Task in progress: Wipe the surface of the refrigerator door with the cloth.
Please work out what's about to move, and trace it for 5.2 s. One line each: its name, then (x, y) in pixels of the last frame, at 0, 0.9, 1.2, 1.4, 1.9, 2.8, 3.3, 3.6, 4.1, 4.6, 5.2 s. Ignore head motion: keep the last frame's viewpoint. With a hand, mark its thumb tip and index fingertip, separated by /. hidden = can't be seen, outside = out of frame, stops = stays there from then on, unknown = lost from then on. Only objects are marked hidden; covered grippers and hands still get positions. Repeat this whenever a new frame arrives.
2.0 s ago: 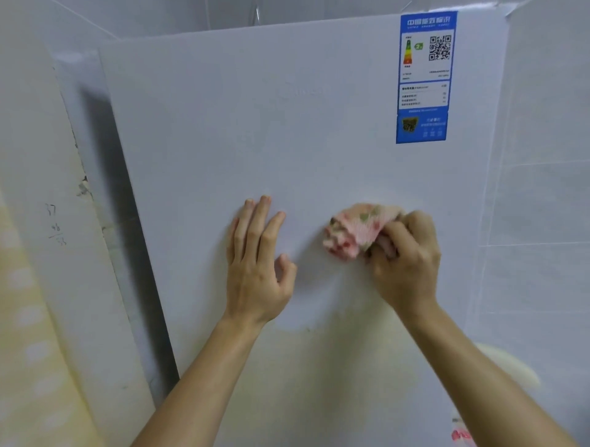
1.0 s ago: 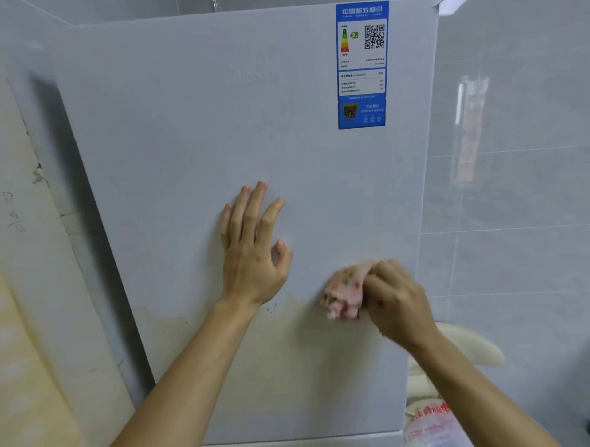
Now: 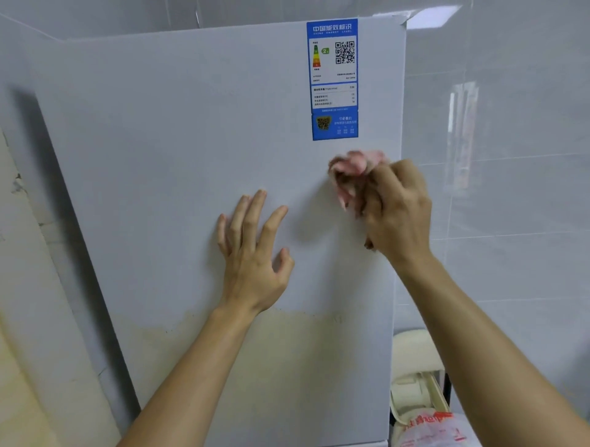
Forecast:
pink patterned cloth: (355, 180) (324, 260) (328, 201) (312, 199) (310, 181) (240, 309) (189, 272) (216, 211) (137, 292) (121, 328) (105, 340)
left hand: (281, 248)/(279, 206) (249, 243)/(248, 203) (250, 242)/(249, 204) (241, 242)/(243, 203) (245, 242)/(241, 203) (203, 251)/(209, 208) (139, 264)/(132, 221) (137, 266)/(129, 225) (109, 283)/(94, 229) (77, 286)/(85, 233) (63, 289)/(52, 243)
right hand: (379, 187)/(372, 178) (337, 263)/(331, 244) (338, 205)/(335, 191) (325, 208)/(322, 194) (326, 183)/(323, 179) (261, 302)/(253, 304) (206, 267)/(207, 268) (229, 214)/(223, 216) (160, 288)/(147, 291) (142, 317)/(131, 321) (125, 331)/(113, 329)

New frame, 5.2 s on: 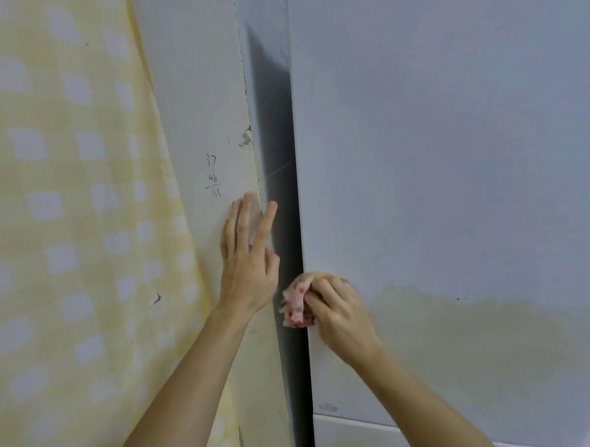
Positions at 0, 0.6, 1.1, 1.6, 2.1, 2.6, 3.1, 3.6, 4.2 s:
pink patterned cloth: (300, 301) (335, 310) (376, 271) (422, 226) (492, 210) (521, 232) (526, 272) (513, 340) (569, 313)
left hand: (263, 248)/(266, 201) (296, 240)/(297, 200) (327, 249)/(330, 207) (336, 251)/(348, 204) (368, 251)/(383, 202) (399, 251)/(421, 200) (428, 252)/(451, 202) (451, 263)/(457, 212) (470, 274)/(469, 223)
right hand: (316, 295)/(305, 291) (360, 295)/(342, 300) (402, 272)/(389, 266) (448, 227)/(437, 215) (518, 215)/(504, 212) (556, 235)/(534, 234) (558, 274)/(540, 270) (545, 338)/(526, 331) outside/(579, 298)

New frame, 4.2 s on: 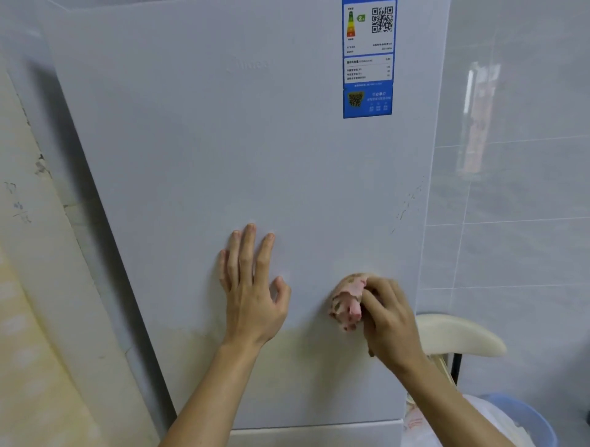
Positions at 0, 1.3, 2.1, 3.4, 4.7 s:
pink patterned cloth: (349, 302) (390, 259) (296, 303) (252, 317) (203, 255)
left hand: (276, 277)/(263, 234) (299, 285)/(303, 243) (291, 288)/(303, 283) (240, 287)/(253, 280) (172, 235)/(168, 231)
right hand: (374, 299)/(355, 289) (412, 257)/(398, 255) (284, 319)/(295, 295) (263, 302)/(303, 244) (232, 238)/(235, 217)

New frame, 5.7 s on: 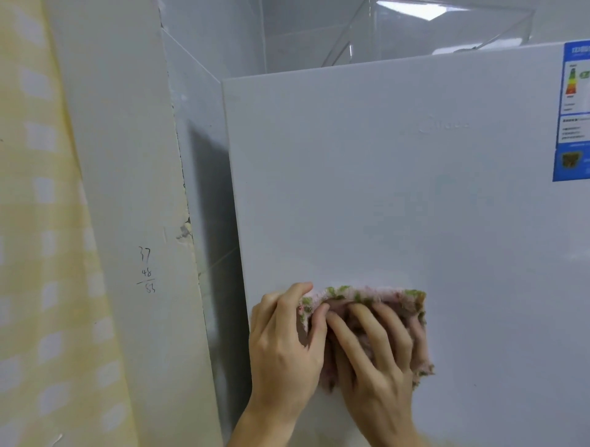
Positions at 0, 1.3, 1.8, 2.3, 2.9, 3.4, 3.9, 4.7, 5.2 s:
pink patterned cloth: (364, 327) (303, 244) (291, 267) (328, 333) (423, 288) (507, 197) (540, 353) outside (584, 321)
left hand: (321, 303)/(305, 283) (236, 288)/(235, 259) (235, 293)/(236, 263) (252, 292)/(237, 253) (331, 294)/(326, 253) (393, 309)/(394, 269) (448, 307)/(449, 270) (465, 303)/(466, 265) (462, 309)/(466, 267)
right hand: (342, 329)/(334, 307) (282, 245)/(288, 203) (263, 259)/(275, 218) (312, 335)/(316, 297) (406, 288)/(416, 247) (492, 201)/(511, 162) (529, 355)/(533, 315) (585, 398)/outside (575, 325)/outside

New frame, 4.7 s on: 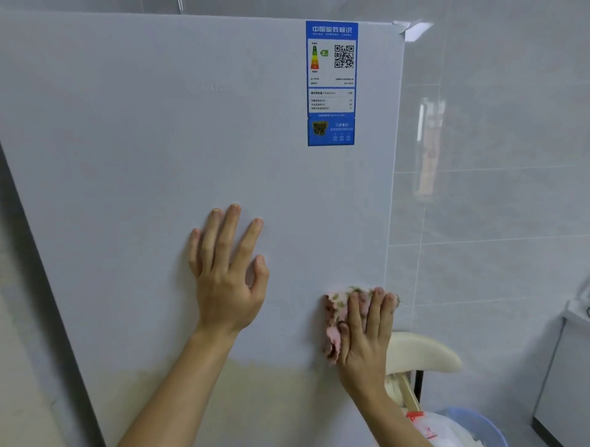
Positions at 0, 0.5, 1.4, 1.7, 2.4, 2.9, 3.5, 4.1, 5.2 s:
pink patterned cloth: (353, 318) (343, 261) (287, 257) (254, 381) (180, 385) (138, 280) (91, 303) (82, 417) (171, 411)
left hand: (252, 250)/(251, 218) (250, 255)/(249, 219) (160, 288)/(151, 252) (142, 295)/(138, 257) (87, 302)/(87, 268) (55, 304)/(54, 268) (32, 332)/(39, 289) (17, 335)/(18, 292) (108, 331)/(104, 296)
right hand: (345, 319)/(358, 288) (338, 265)/(349, 238) (278, 267)/(283, 237) (259, 393)/(245, 359) (198, 394)/(166, 362) (147, 282)/(141, 264) (107, 295)/(102, 285) (104, 404)/(89, 396) (196, 393)/(181, 392)

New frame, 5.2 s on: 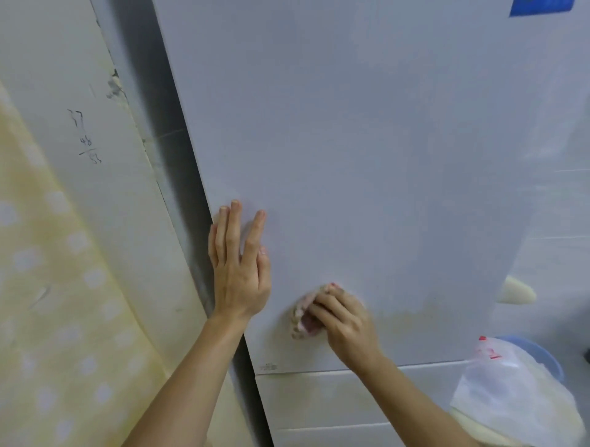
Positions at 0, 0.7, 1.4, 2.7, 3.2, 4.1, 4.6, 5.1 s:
pink patterned cloth: (310, 314) (369, 326) (420, 317) (458, 258) (379, 285) (246, 360) (239, 316) (300, 309)
left hand: (257, 243)/(254, 210) (298, 246)/(290, 207) (329, 254)/(322, 214) (334, 267)/(327, 230) (225, 321)/(207, 296) (206, 315)/(191, 290) (213, 315)/(194, 293) (256, 331)/(256, 311)
right hand: (331, 301)/(313, 300) (386, 315)/(375, 309) (438, 311)/(430, 303) (458, 269)/(464, 251) (384, 289)/(385, 280) (257, 355)/(254, 355) (250, 313)/(252, 309) (313, 311)/(314, 300)

